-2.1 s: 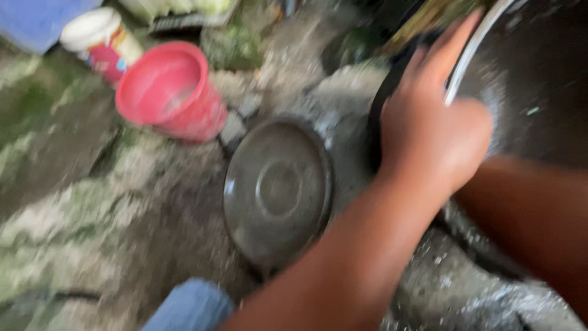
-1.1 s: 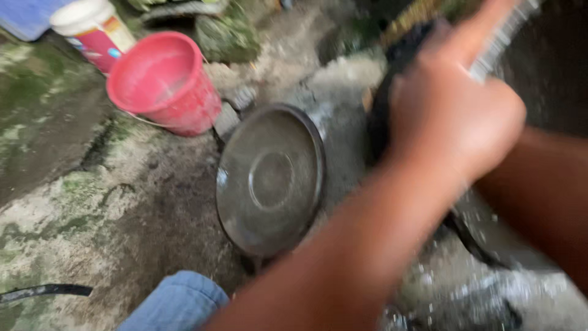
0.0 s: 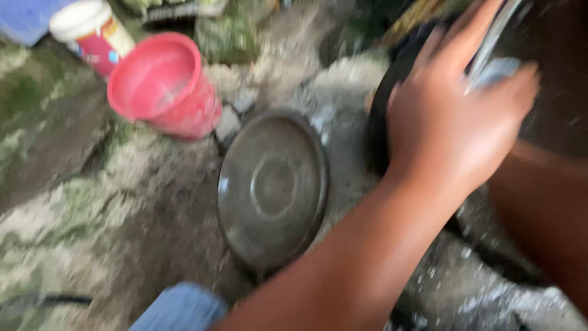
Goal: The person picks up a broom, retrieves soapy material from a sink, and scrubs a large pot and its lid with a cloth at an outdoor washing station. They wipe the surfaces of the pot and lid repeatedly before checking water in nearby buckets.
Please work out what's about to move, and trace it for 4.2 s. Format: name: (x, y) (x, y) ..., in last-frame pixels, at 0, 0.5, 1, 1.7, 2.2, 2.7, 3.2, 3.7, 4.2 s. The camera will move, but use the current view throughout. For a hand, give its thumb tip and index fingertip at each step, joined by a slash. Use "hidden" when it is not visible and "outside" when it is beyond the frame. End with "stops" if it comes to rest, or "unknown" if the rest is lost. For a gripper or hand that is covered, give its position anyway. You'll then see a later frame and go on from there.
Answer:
large black metal pot: (524, 120) (534, 144) (575, 146) outside outside (534, 170) (570, 163) (553, 174) (581, 201)
soapy pale blue cloth: (497, 71) (508, 76) (526, 94) (553, 121) outside outside outside outside outside
left hand: (495, 82)/(487, 9) (491, 87)/(509, 14) (520, 84)/(553, 14) outside/(567, 3) outside outside (555, 25)/outside (497, 75)/(537, 1) (478, 97)/(514, 37)
right hand: (389, 147)/(399, 140) (434, 139)/(452, 120) (432, 198)/(436, 182) (460, 181)/(462, 169) (568, 5)/outside outside outside outside outside

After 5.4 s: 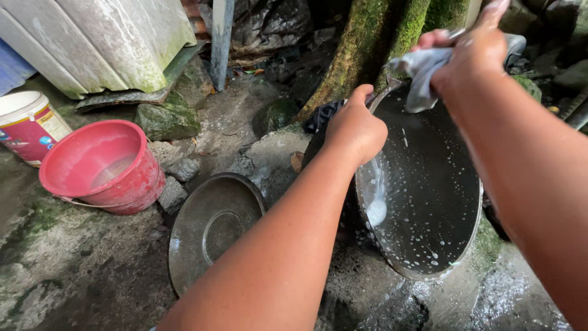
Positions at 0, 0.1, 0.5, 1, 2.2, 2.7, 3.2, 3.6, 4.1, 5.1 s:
large black metal pot: (409, 179) (405, 180) (405, 187) (394, 185) (386, 205) (389, 203) (382, 202) (370, 191) (387, 190) (398, 183)
soapy pale blue cloth: (423, 75) (416, 71) (379, 87) (367, 117) (381, 94) (408, 133) (424, 192) (397, 196) (377, 203) (334, 218)
left hand: (369, 127)/(366, 86) (367, 125)/(368, 83) (373, 121)/(375, 85) (356, 137)/(362, 97) (373, 122)/(370, 115) (362, 135)/(355, 102) (334, 132)/(340, 112) (317, 169)/(299, 129) (343, 179)/(331, 138) (341, 145)/(339, 115)
right hand: (495, 3)/(452, 31) (505, 4)/(461, 32) (401, 35)/(394, 67) (375, 64)/(382, 70) (402, 47)/(400, 71) (410, 88)/(415, 85) (449, 146)/(452, 152) (390, 155)/(402, 167) (351, 233)/(345, 220) (338, 210)/(339, 219)

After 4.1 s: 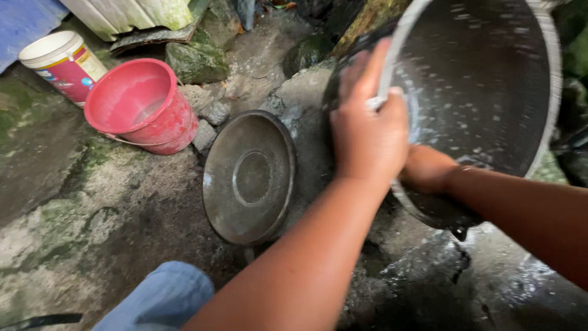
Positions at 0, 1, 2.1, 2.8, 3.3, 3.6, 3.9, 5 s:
large black metal pot: (455, 106) (467, 99) (476, 94) (491, 85) (521, 42) (511, 58) (496, 55) (404, 86)
round metal pot lid: (250, 177) (250, 177) (250, 177) (250, 177) (250, 177) (250, 177) (250, 177) (231, 187)
soapy pale blue cloth: (430, 138) (378, 154) (483, 86) (451, 153) (463, 73) (538, 58) (521, 51) (437, 20)
left hand: (397, 95)/(387, 40) (397, 55)/(398, 14) (451, 40)/outside (407, 128)/(379, 84) (460, 28)/outside outside (416, 15)/outside (319, 178)/(287, 143)
right hand: (393, 174)/(388, 161) (382, 144)/(383, 155) (456, 123)/(461, 117) (413, 146)/(418, 139) (446, 77)/(423, 93) (462, 146)/(456, 139) (379, 144)/(371, 138) (465, 5)/outside

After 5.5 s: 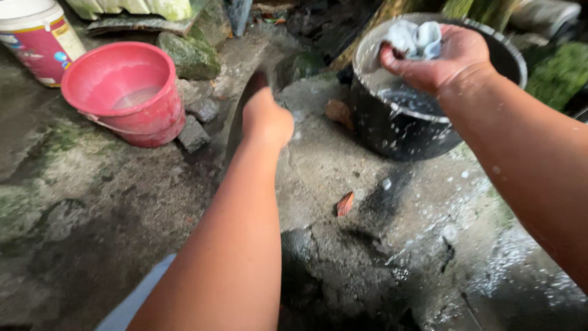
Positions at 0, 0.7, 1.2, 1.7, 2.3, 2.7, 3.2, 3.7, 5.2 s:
round metal pot lid: (248, 120) (334, 182) (369, 152) (359, 187) (379, 171) (385, 180) (397, 175) (374, 200) (337, 191)
soapy pale blue cloth: (413, 40) (353, 61) (314, 75) (284, 108) (333, 87) (346, 90) (343, 92) (326, 103) (315, 110)
left hand: (275, 112)/(268, 92) (276, 110)/(271, 107) (315, 133)/(279, 108) (320, 149)/(297, 126) (328, 165)/(297, 144) (325, 173)/(292, 145) (333, 168)/(298, 131) (319, 189)/(289, 155) (291, 128)/(259, 120)
right hand: (429, 31)/(411, 13) (300, 86)/(285, 68) (318, 59)/(313, 49) (271, 61)/(275, 76) (317, 49)/(313, 77) (331, 50)/(327, 74) (333, 54)/(325, 71) (324, 65)/(317, 83) (309, 74)/(297, 88)

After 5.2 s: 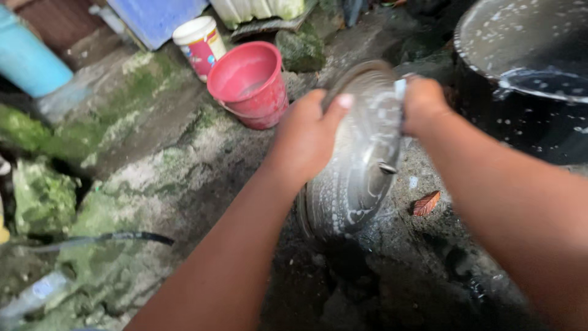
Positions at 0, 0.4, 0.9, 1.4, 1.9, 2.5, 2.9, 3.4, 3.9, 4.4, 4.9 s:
round metal pot lid: (354, 154) (324, 169) (322, 166) (330, 174) (330, 188) (333, 169) (328, 149) (347, 176) (356, 173) (316, 104) (333, 137)
soapy pale blue cloth: (401, 90) (315, 120) (358, 132) (295, 178) (343, 137) (364, 133) (344, 166) (327, 102) (365, 63) (424, 42) (412, 42)
left hand: (351, 102)/(327, 97) (290, 108)/(290, 127) (277, 110)/(279, 126) (273, 117)/(277, 127) (287, 119)/(292, 110) (289, 104)/(292, 98) (282, 96)/(296, 98) (315, 93)/(335, 97) (342, 138)/(334, 102) (250, 58)/(259, 50) (238, 161)/(260, 137)
right hand: (396, 51)/(381, 67) (326, 109)/(330, 103) (357, 117)/(348, 129) (295, 181)/(306, 150) (302, 128)/(308, 123) (364, 122)/(358, 136) (357, 177)/(349, 161) (339, 101)/(337, 95) (368, 58)/(357, 68) (405, 24)/(377, 33) (427, 13)/(410, 24)

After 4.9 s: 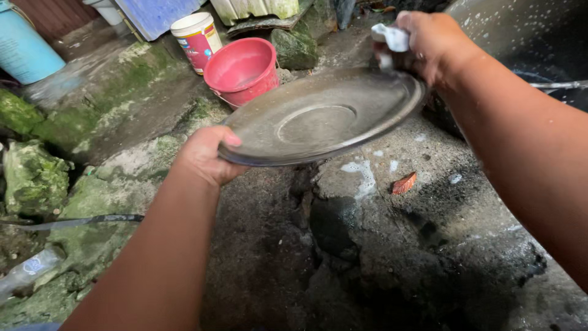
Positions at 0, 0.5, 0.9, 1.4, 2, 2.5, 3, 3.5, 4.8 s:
round metal pot lid: (320, 120) (309, 138) (352, 151) (365, 165) (382, 158) (378, 173) (381, 162) (377, 168) (369, 176)
soapy pale blue cloth: (390, 39) (289, 59) (291, 104) (308, 97) (349, 52) (322, 84) (302, 95) (327, 69) (343, 76)
left hand: (233, 136)/(254, 118) (254, 129)/(246, 93) (291, 128)/(297, 88) (313, 130)/(323, 87) (333, 117)/(343, 87) (320, 132)/(329, 104) (322, 122)/(330, 107) (323, 125)/(333, 109) (319, 124)/(319, 106)
right hand: (403, 13)/(389, 23) (312, 32)/(305, 45) (276, 71)/(292, 78) (319, 39)/(329, 60) (340, 7)/(335, 26) (326, 31)/(325, 46) (306, 52)/(311, 65) (331, 45)/(333, 51) (339, 37)/(341, 55)

